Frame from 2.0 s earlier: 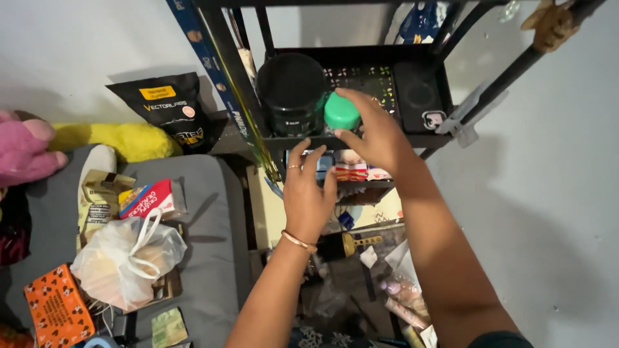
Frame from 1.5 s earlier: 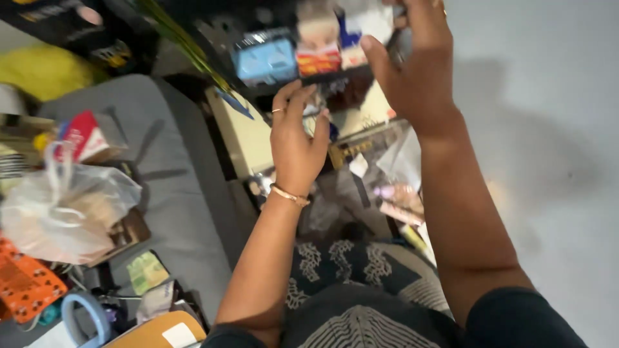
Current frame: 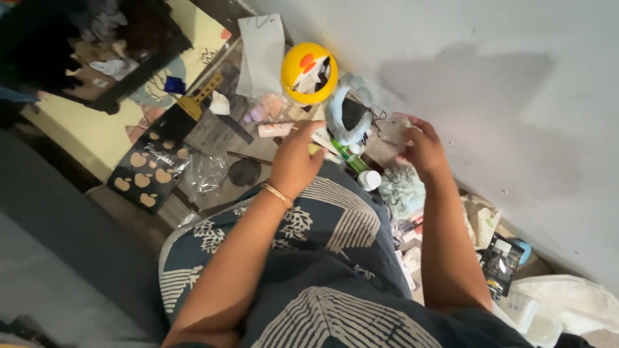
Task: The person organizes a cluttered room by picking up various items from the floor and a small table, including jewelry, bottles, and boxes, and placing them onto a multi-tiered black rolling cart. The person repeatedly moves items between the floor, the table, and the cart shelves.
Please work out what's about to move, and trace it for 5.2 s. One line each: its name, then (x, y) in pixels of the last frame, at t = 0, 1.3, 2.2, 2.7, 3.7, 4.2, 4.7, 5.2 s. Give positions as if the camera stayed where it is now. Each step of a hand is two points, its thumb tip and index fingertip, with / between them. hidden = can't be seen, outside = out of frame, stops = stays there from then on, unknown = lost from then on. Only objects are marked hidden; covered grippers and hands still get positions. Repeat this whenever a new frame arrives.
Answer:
clear and magenta flat container: (395, 130) (195, 241) hidden outside outside outside hidden hidden
left hand: (325, 151)/(323, 121) (204, 245)/(169, 190) unknown
right hand: (407, 128)/(405, 119) (211, 260)/(162, 226) unknown

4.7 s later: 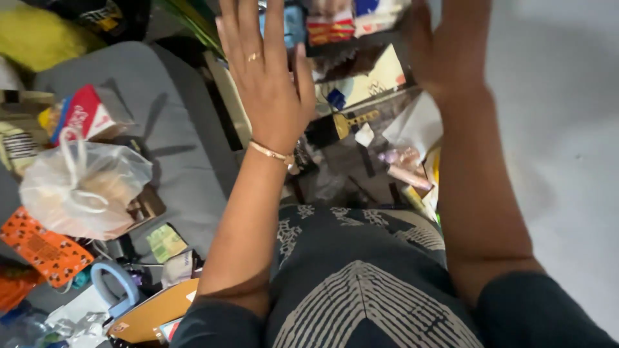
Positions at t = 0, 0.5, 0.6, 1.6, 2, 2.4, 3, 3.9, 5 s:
white spray bottle with yellow label: (416, 199) (416, 199) (416, 199) (385, 196) (358, 183) (351, 165) (339, 150) (195, 98) outside
pale pink bottle: (409, 178) (409, 178) (409, 178) (409, 178) (409, 178) (409, 178) (397, 203) outside hidden
left hand: (296, 47)/(274, 1) (390, 165)/(393, 132) (399, 172)/(403, 139) (364, 190)/(364, 180) (356, 174)/(362, 184) (357, 168)/(355, 165) (348, 161)/(344, 145) (226, 130)/(212, 91) (215, 22)/outside
right hand: (430, 31)/(435, 4) (517, 199)/(532, 183) (515, 209)/(528, 196) (386, 196)/(390, 190) (367, 195)/(364, 183) (412, 186)/(415, 178) (403, 205)/(412, 196) outside outside

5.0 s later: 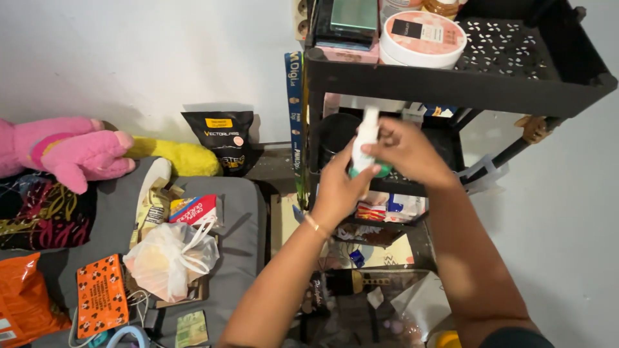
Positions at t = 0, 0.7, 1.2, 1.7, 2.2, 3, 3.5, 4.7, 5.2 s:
white spray bottle with yellow label: (366, 143) (348, 109) (333, 107) (334, 106) (337, 98) (340, 95) hidden hidden hidden
left hand: (376, 170)/(360, 138) (355, 162)/(352, 142) (354, 162)/(352, 142) (357, 165)/(352, 139) (365, 168)/(359, 142) (400, 199)/(403, 178) (444, 281)/(450, 267) outside outside
right hand: (366, 146)/(363, 133) (345, 112)/(355, 99) (331, 118)/(343, 106) (350, 80)/(343, 86) (353, 74)/(345, 83) (408, 137)/(408, 127) (481, 251)/(475, 238) outside outside

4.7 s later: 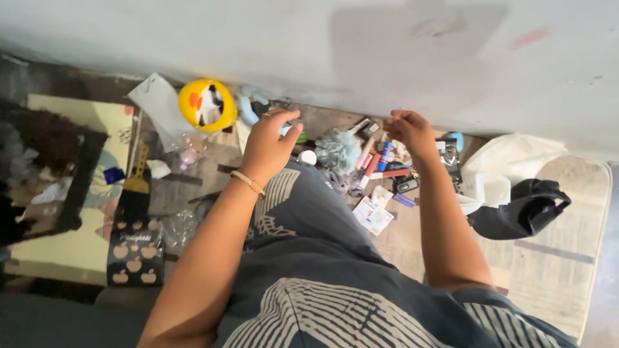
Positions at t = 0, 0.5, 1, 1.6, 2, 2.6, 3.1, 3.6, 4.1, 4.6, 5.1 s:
cream lip gloss tube: (365, 154) (365, 154) (360, 127) (357, 120) (319, 121) (304, 126) (292, 126) (273, 113) outside hidden hidden
rose pink lip gloss tube: (370, 168) (370, 168) (370, 168) (370, 168) (370, 168) (313, 130) (299, 131) (284, 117) (41, 155) hidden hidden
small black box: (370, 130) (370, 130) (370, 130) (370, 130) (370, 130) (370, 130) (351, 101) (311, 92) outside hidden hidden
left hand: (300, 126)/(297, 113) (302, 128)/(300, 118) (301, 127)/(299, 116) (350, 125)/(352, 129) (331, 119)/(334, 123) (319, 143)/(314, 134) (308, 143)/(304, 138) (301, 129)/(294, 124) (138, 137)/(128, 130) unknown
right hand: (397, 117)/(392, 116) (351, 154)/(366, 150) (352, 136)/(358, 136) (359, 125)/(348, 127) (359, 127)/(346, 120) (366, 146)/(361, 135) (348, 121)/(346, 113) (323, 113)/(323, 115) (160, 100)/(141, 71) unknown

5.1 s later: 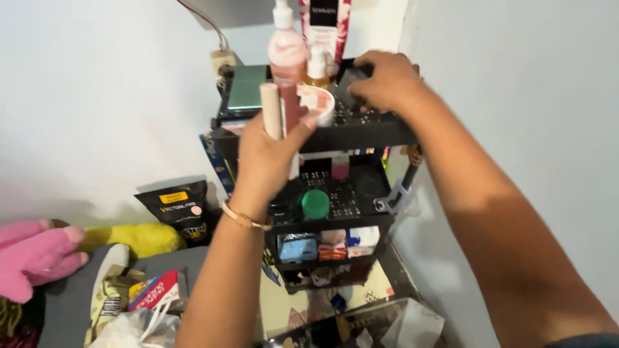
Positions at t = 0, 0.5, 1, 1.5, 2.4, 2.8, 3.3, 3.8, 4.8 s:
cream lip gloss tube: (273, 116) (272, 119) (342, 50) (357, 87) (356, 110) stops
rose pink lip gloss tube: (290, 116) (288, 119) (350, 103) (372, 117) (362, 115) (359, 119) (363, 110) hidden hidden
small black box: (352, 82) (342, 94) hidden hidden hidden hidden (346, 102) stops
left hand: (312, 123)/(303, 111) (310, 122)/(311, 116) (365, 72)/(369, 69) (353, 95)/(351, 91) (346, 76)/(354, 70) (335, 74)/(344, 66) (333, 84)/(341, 74) (420, 158)/(430, 147) outside
right hand: (355, 89)/(359, 67) (336, 91)/(349, 90) (330, 53)/(340, 62) (358, 93)/(377, 111) (375, 117)/(366, 110) (346, 110)/(344, 101) (355, 106)/(368, 108) (442, 124)/(438, 118) outside

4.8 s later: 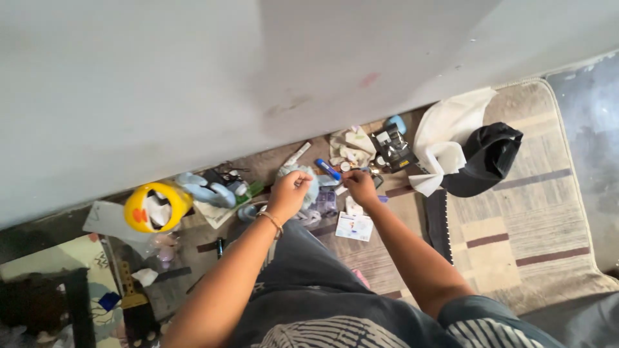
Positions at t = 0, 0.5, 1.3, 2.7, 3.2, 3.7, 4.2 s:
right hand: (346, 181)/(345, 178) (368, 172)/(378, 169) (373, 166)/(375, 167) unknown

